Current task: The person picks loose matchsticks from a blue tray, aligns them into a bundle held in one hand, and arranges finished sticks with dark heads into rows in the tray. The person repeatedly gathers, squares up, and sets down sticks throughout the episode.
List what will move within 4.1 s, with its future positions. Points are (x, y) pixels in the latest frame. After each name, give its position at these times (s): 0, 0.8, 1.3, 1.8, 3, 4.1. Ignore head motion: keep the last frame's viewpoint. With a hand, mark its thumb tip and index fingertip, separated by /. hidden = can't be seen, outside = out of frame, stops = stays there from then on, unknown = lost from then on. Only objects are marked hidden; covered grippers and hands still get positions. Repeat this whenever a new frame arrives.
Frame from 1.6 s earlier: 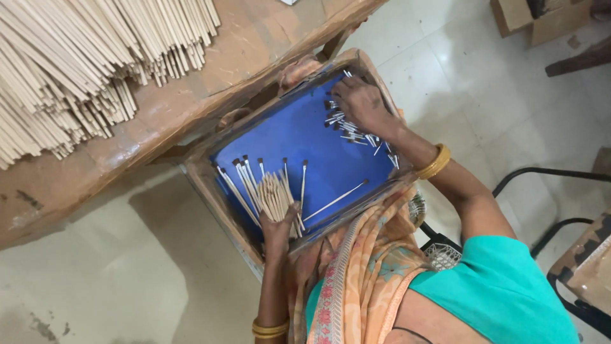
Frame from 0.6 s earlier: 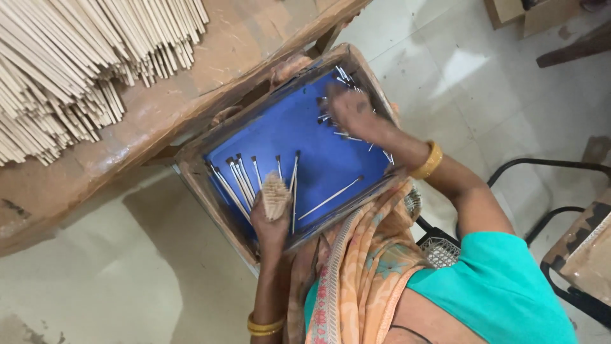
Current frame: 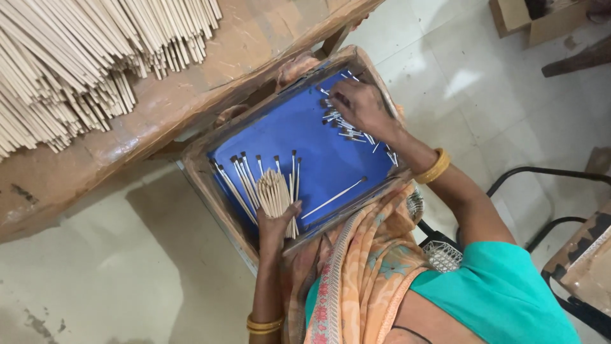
bundle of plain wooden sticks: (274, 194) (277, 186) (299, 192) (267, 186) (276, 196) (272, 189)
dark-tipped wooden stick: hidden (307, 192) (312, 171) (316, 191) stops
left hand: (297, 204)/(287, 200) (306, 193)/(304, 187) (305, 194)/(298, 183) (292, 196)/(265, 194) (296, 205)/(290, 201) (297, 195)/(297, 190)
right hand: (332, 102)/(330, 94) (323, 145)/(323, 147) (318, 143)/(317, 143) (317, 115)/(314, 109) (337, 93)/(331, 81) (319, 143)/(317, 143)

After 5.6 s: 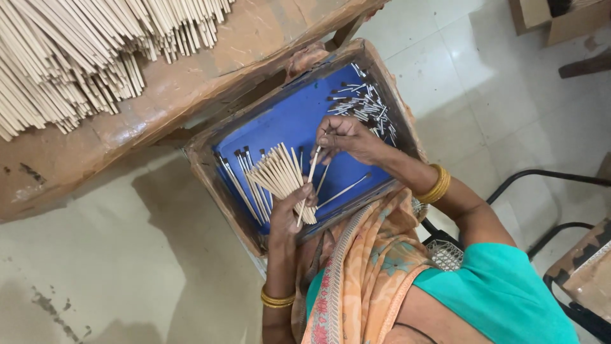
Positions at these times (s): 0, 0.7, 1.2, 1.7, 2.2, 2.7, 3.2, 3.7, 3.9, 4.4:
bundle of plain wooden sticks: (281, 177) (289, 174) (283, 186) (280, 174) (306, 184) (292, 179) (272, 177) (266, 172) (272, 171) (307, 188)
dark-tipped wooden stick: hidden hidden hidden (309, 174) (314, 153) hidden hidden hidden hidden hidden
dark-tipped wooden stick: hidden hidden hidden hidden hidden hidden hidden (290, 167) (299, 171) (315, 161)
left hand: (308, 187)/(306, 180) (316, 184)/(310, 176) (303, 194)/(295, 189) (305, 179)/(304, 173) (311, 190)/(301, 177) (290, 197)/(284, 181) (292, 182)/(288, 180) (292, 178)/(286, 174) (298, 175)/(300, 171) (311, 189)/(301, 179)
right hand: (322, 138)/(321, 140) (325, 145)/(326, 144) (348, 94)/(345, 86) (325, 129)/(323, 129) (331, 116)/(332, 112) (339, 97)/(335, 86) (338, 86)/(329, 80) (321, 97)/(322, 90) (322, 117)/(319, 120) (321, 131)/(323, 135)

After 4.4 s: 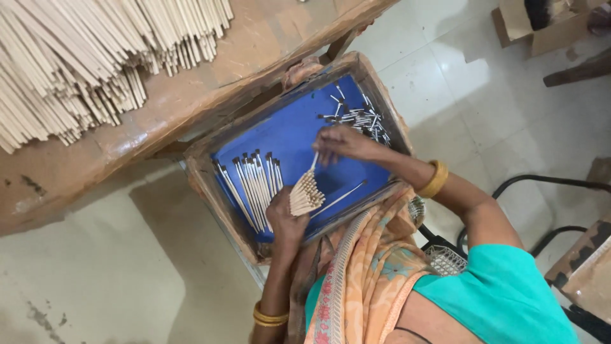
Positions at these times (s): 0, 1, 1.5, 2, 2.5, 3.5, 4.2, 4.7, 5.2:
bundle of plain wooden sticks: (305, 195) (282, 183) (267, 193) (274, 185) (298, 193) (303, 197) (259, 198) (274, 186) (306, 197)
pile of small brush heads: (362, 119) (362, 119) (362, 119) (362, 119) (362, 119) (341, 104) (343, 97) stops
dark-tipped wooden stick: (313, 166) (292, 169) (292, 169) (292, 169) (292, 169) (292, 169) hidden hidden hidden
dark-tipped wooden stick: hidden hidden hidden (303, 182) (311, 171) (303, 169) hidden hidden hidden
dark-tipped wooden stick: hidden hidden hidden hidden hidden hidden hidden (302, 181) (313, 171)
left hand: (309, 196)/(299, 186) (305, 188)/(302, 183) (290, 198)/(284, 195) (298, 189)/(299, 182) (310, 191)/(305, 185) (307, 206)/(302, 195) (280, 198)/(273, 194) (300, 189)/(299, 186) (306, 199)/(299, 191)
right hand: (318, 139)/(320, 143) (313, 149)/(314, 151) (343, 94)/(334, 79) (316, 136)/(315, 137) (315, 148)/(319, 148) (348, 132)/(349, 121) (317, 113)/(315, 105) (318, 134)/(315, 135) (317, 150)/(316, 152)

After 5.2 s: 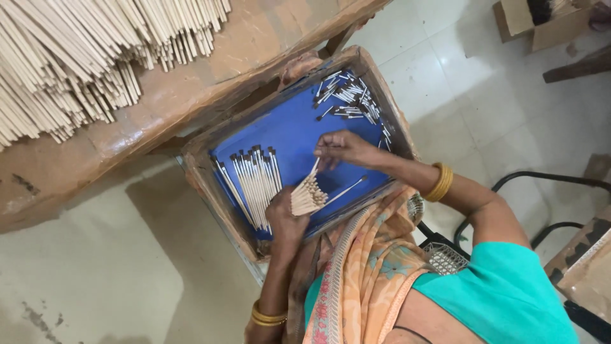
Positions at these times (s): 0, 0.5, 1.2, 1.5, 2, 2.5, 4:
bundle of plain wooden sticks: (307, 196) (267, 188) (298, 196) (266, 199) (275, 183) (301, 198) (273, 201)
dark-tipped wooden stick: (314, 169) (303, 175) hidden hidden hidden hidden hidden
dark-tipped wooden stick: hidden (292, 180) (308, 168) hidden hidden hidden hidden
dark-tipped wooden stick: hidden hidden hidden hidden (302, 181) (307, 164) hidden
left hand: (307, 198)/(300, 190) (290, 192)/(269, 194) (302, 200)/(299, 192) (288, 196)/(282, 197) (298, 186)/(301, 181) (307, 200)/(295, 192) (291, 203)/(287, 201)
right hand: (318, 148)/(317, 150) (312, 129)/(310, 120) (318, 141)/(315, 141) (329, 102)/(321, 91) (317, 135)/(316, 136) (314, 140)/(313, 139) (319, 103)/(310, 90)

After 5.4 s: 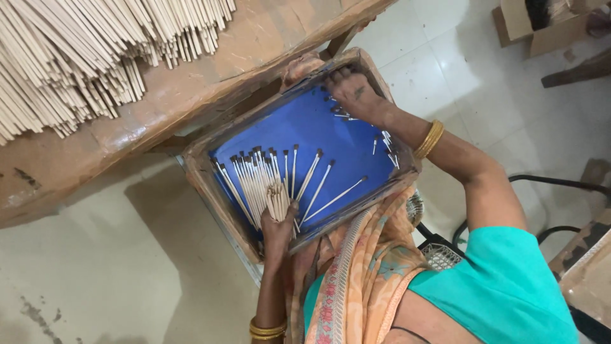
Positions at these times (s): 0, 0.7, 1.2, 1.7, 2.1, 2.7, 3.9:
bundle of plain wooden sticks: (277, 202) (283, 187) (287, 192) (274, 198) (278, 186) (294, 190) (279, 191)
dark-tipped wooden stick: hidden hidden hidden hidden (304, 188) (316, 175) hidden
left hand: (295, 203)/(292, 201) (304, 188)/(305, 183) (310, 193)/(306, 189) (293, 201)/(289, 199) (301, 188)/(302, 181) (316, 190)/(309, 182) (302, 193)/(304, 185)
right hand: (339, 90)/(329, 77) (326, 131)/(324, 134) (324, 150)/(326, 149) (332, 100)/(323, 86) (321, 138)/(321, 139) (318, 156)/(319, 155) (319, 141)/(319, 143)

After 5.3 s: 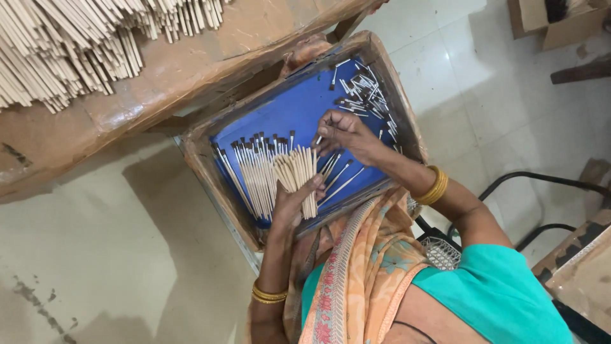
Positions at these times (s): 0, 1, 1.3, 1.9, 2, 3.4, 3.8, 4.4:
bundle of plain wooden sticks: (299, 175) (290, 173) (317, 176) (269, 177) (273, 175) (275, 180) (280, 182) (268, 194)
dark-tipped wooden stick: (314, 172) (318, 169) (319, 153) hidden hidden hidden hidden hidden
left hand: (318, 178)/(314, 172) (316, 178)/(315, 174) (320, 176)/(312, 171) (294, 177)/(291, 170) (296, 176)/(298, 168) (297, 182)/(299, 173) (307, 185)/(304, 179) (286, 194)/(282, 189)
right hand: (323, 130)/(321, 133) (329, 137)/(330, 138) (325, 134)/(327, 137) (315, 116)/(314, 112) (317, 124)/(315, 125) (320, 132)/(318, 134) (319, 146)/(321, 147) (336, 96)/(338, 85)

